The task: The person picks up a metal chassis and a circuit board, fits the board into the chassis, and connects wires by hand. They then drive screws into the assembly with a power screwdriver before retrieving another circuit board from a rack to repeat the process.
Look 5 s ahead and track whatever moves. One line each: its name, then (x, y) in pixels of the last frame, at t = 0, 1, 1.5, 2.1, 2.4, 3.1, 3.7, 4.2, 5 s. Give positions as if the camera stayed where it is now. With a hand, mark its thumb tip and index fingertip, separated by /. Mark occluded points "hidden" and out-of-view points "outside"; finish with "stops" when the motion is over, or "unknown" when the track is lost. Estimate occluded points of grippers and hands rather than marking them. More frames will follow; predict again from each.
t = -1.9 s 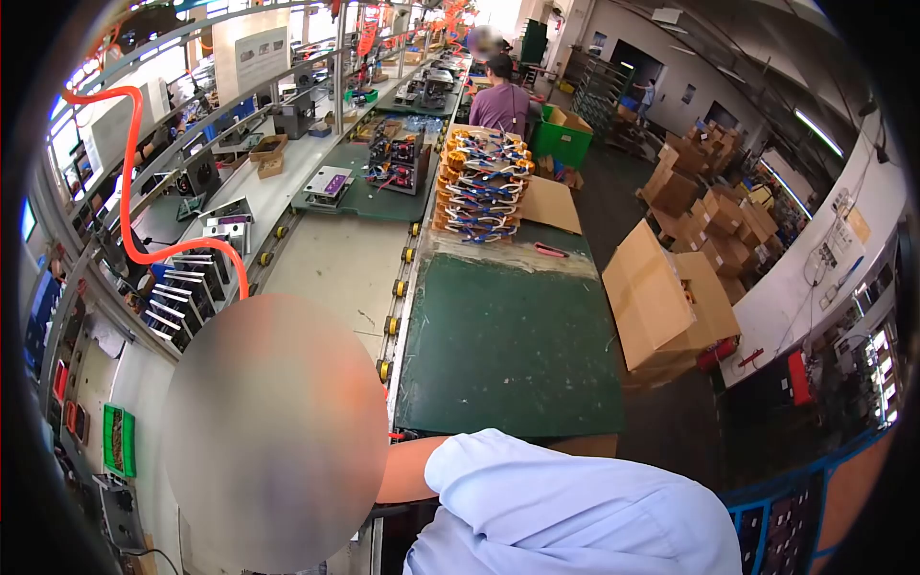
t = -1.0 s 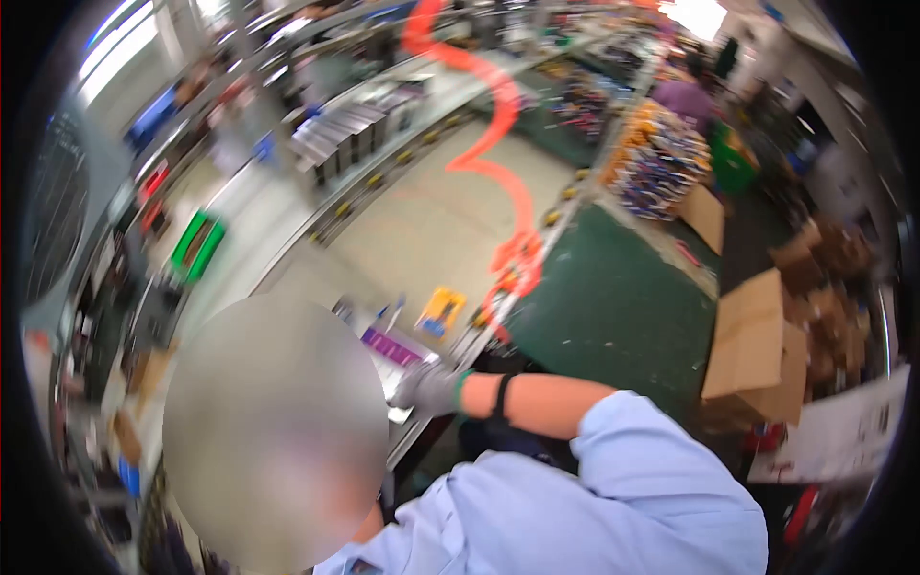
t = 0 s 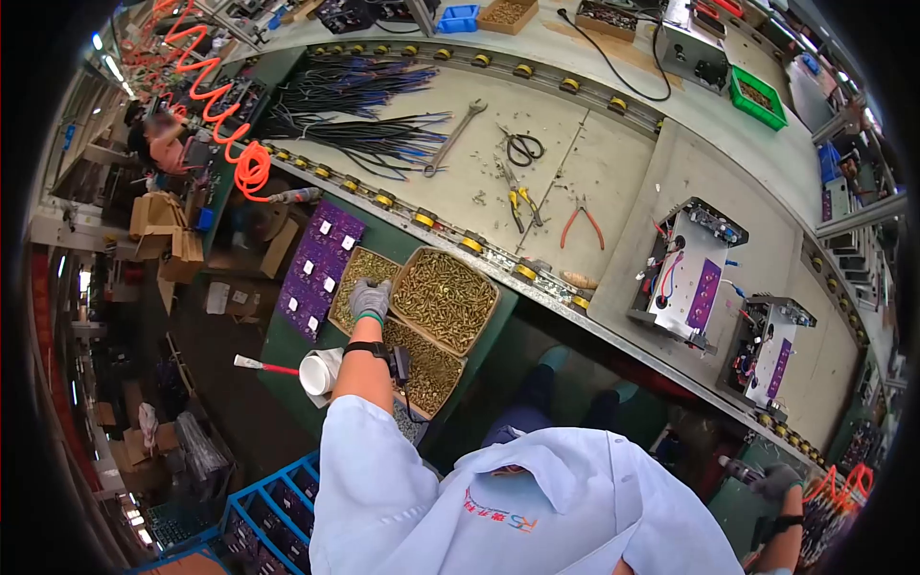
silver pneumatic screwdriver with orange hose: (747, 473) (678, 456) (719, 495) (761, 507) (762, 506) (742, 511) (724, 509) (732, 501) (722, 491)
left hand: (384, 284)/(373, 287) (350, 291)/(359, 283) (698, 274)/(699, 290) (821, 422)/(811, 423) (821, 432)/(810, 433) (794, 413)/(783, 423) (776, 425)/(762, 426) (777, 410)/(765, 421) (756, 389)/(740, 390)
right hand: (749, 486)/(759, 484) (673, 475)/(685, 463) (709, 518)/(712, 499) (747, 526)/(746, 513) (748, 527)/(747, 508) (733, 530)/(729, 511) (718, 529)/(709, 513) (723, 521)/(719, 507) (714, 508)/(709, 499)

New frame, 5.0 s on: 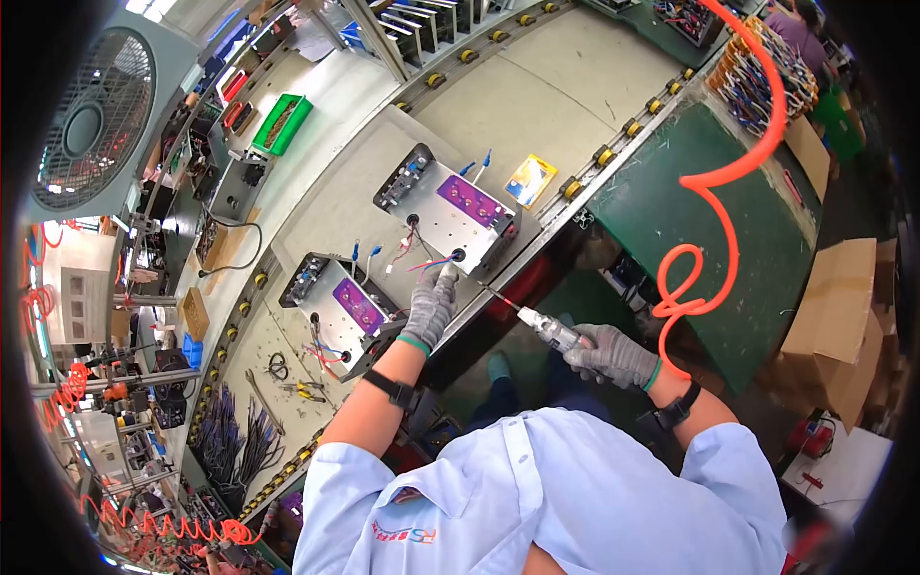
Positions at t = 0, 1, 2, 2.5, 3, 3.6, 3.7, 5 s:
silver pneumatic screwdriver with orange hose: (562, 336) (555, 326) (568, 363) (582, 371) (561, 374) (557, 373) (559, 372) (595, 275)
left hand: (453, 264)/(459, 278) (463, 256)/(465, 270) (453, 292)/(462, 299) (467, 284)/(476, 290) (449, 283)/(462, 292) (476, 301)/(473, 304) (463, 277)/(465, 285) (510, 233)/(497, 213)
right hand: (569, 362)/(568, 353) (559, 341)/(557, 340) (570, 373)/(571, 378) (592, 387)/(587, 393) (570, 394)/(569, 389) (565, 398)/(562, 388) (567, 396)/(564, 388) (595, 286)/(595, 290)

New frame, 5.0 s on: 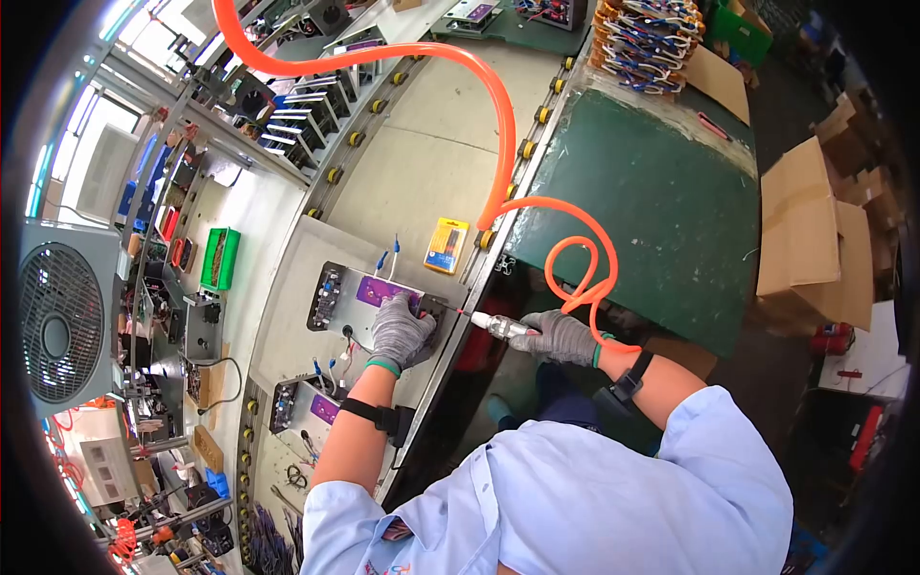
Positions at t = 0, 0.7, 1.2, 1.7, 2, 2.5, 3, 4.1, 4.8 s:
silver pneumatic screwdriver with orange hose: (515, 331) (528, 360) (523, 415) (543, 369) (572, 355) (570, 358) (502, 470) (458, 500) (431, 487)
left hand: (427, 318)/(413, 302) (368, 300)/(377, 303) (381, 356)/(398, 356) (404, 334)/(412, 338) (436, 320)/(439, 324) (443, 317)/(445, 318) (381, 423)/(392, 420) (386, 458)/(382, 455) (346, 454)/(356, 454)
right hand: (515, 344)/(523, 341) (526, 373)/(536, 371) (533, 430)/(532, 419) (555, 384)/(552, 379) (583, 370)/(577, 367) (580, 375)/(577, 373) (509, 482)/(519, 475) (458, 515)/(467, 501) (427, 496)/(437, 487)

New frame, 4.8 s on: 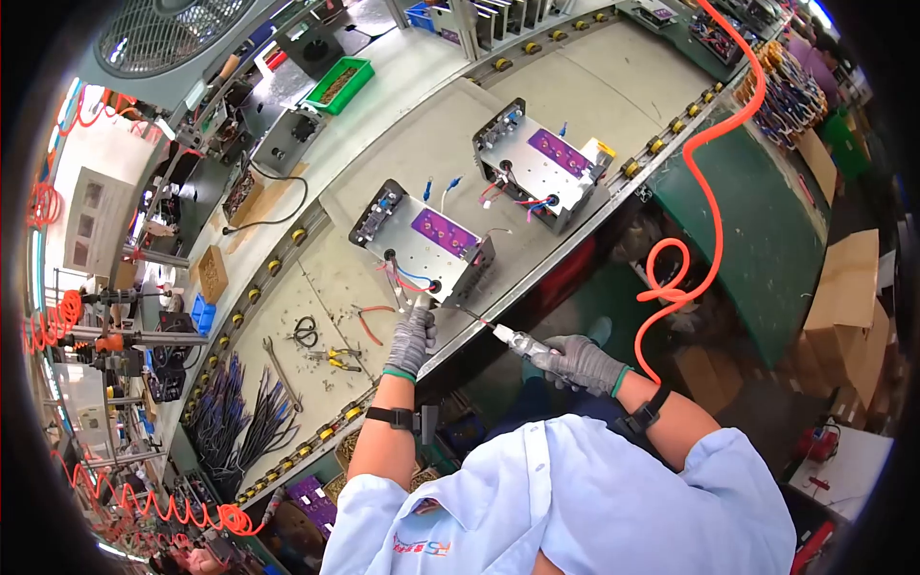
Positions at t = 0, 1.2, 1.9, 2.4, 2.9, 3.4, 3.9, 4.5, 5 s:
silver pneumatic screwdriver with orange hose: (538, 352) (546, 367) (579, 361) (601, 366) (606, 343) (607, 310) (584, 290) (588, 280) (624, 318)
metal chassis with purple circuit board: (424, 244) (425, 248) (445, 256) (446, 251) (436, 246) (435, 239) (421, 249) (418, 248) (436, 236)
left hand: (428, 296)/(432, 305) (441, 324)/(442, 333) (478, 329)/(483, 337) (511, 291)/(519, 297) (513, 257)/(517, 267) (504, 261)/(497, 275) (486, 266)/(474, 236) (483, 262)/(472, 240) (503, 266)/(481, 227)
right hand: (536, 359)/(537, 359) (535, 359)/(544, 384) (573, 362)/(578, 376) (606, 374)/(601, 375) (610, 354)/(604, 357) (607, 309)/(598, 315) (582, 287)/(580, 304) (579, 274)/(590, 305) (622, 313)/(628, 336)

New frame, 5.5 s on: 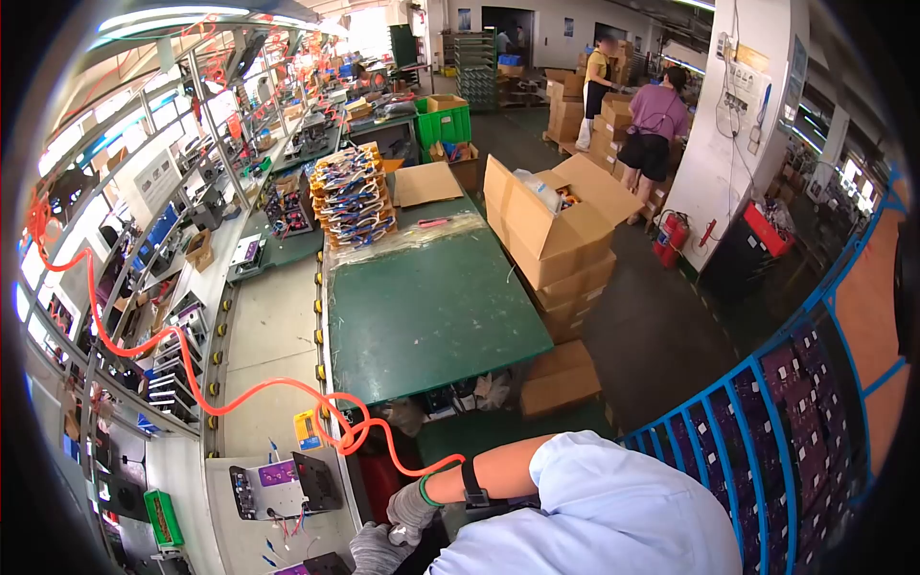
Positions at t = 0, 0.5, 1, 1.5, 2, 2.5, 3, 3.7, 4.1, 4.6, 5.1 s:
silver pneumatic screwdriver with orange hose: (401, 533) (347, 524) (330, 476) (311, 502) (313, 574) outside outside outside outside outside outside
left hand: (414, 538)/(393, 536) (383, 540)/(360, 525) (354, 507)/(344, 500) outside outside outside outside outside outside outside outside
right hand: (414, 539)/(414, 528) (387, 535)/(386, 519) (341, 500)/(320, 491) (336, 522)/(321, 523) outside outside outside outside outside outside outside

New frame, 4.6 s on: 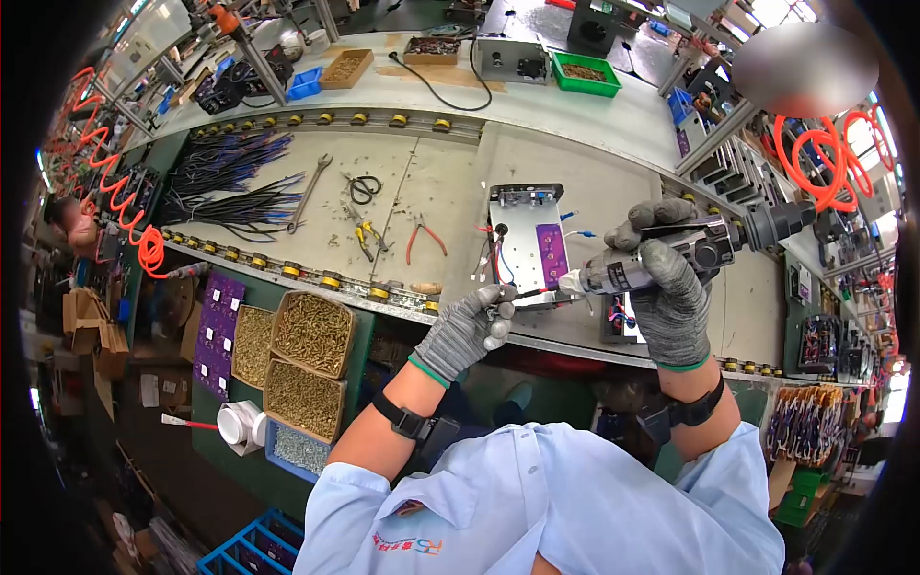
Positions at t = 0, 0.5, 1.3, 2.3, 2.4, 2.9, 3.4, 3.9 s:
silver pneumatic screwdriver with orange hose: (676, 253) (654, 243) (665, 234) (570, 193) (560, 195) (548, 216) (615, 240) (610, 263)
left hand: (491, 290)/(511, 294) (482, 280)/(497, 288) (513, 261)/(520, 283) (526, 306)/(496, 310) (527, 306)/(496, 310) (481, 281)/(492, 290) (478, 280)/(488, 284) (476, 276)/(478, 291)
right hand: (652, 254)/(653, 208) (627, 242)/(627, 202) (620, 248)/(634, 209) (528, 201)/(533, 182) (521, 204)/(525, 184) (510, 226)/(514, 205) (582, 238)/(589, 205) (569, 268)/(580, 232)

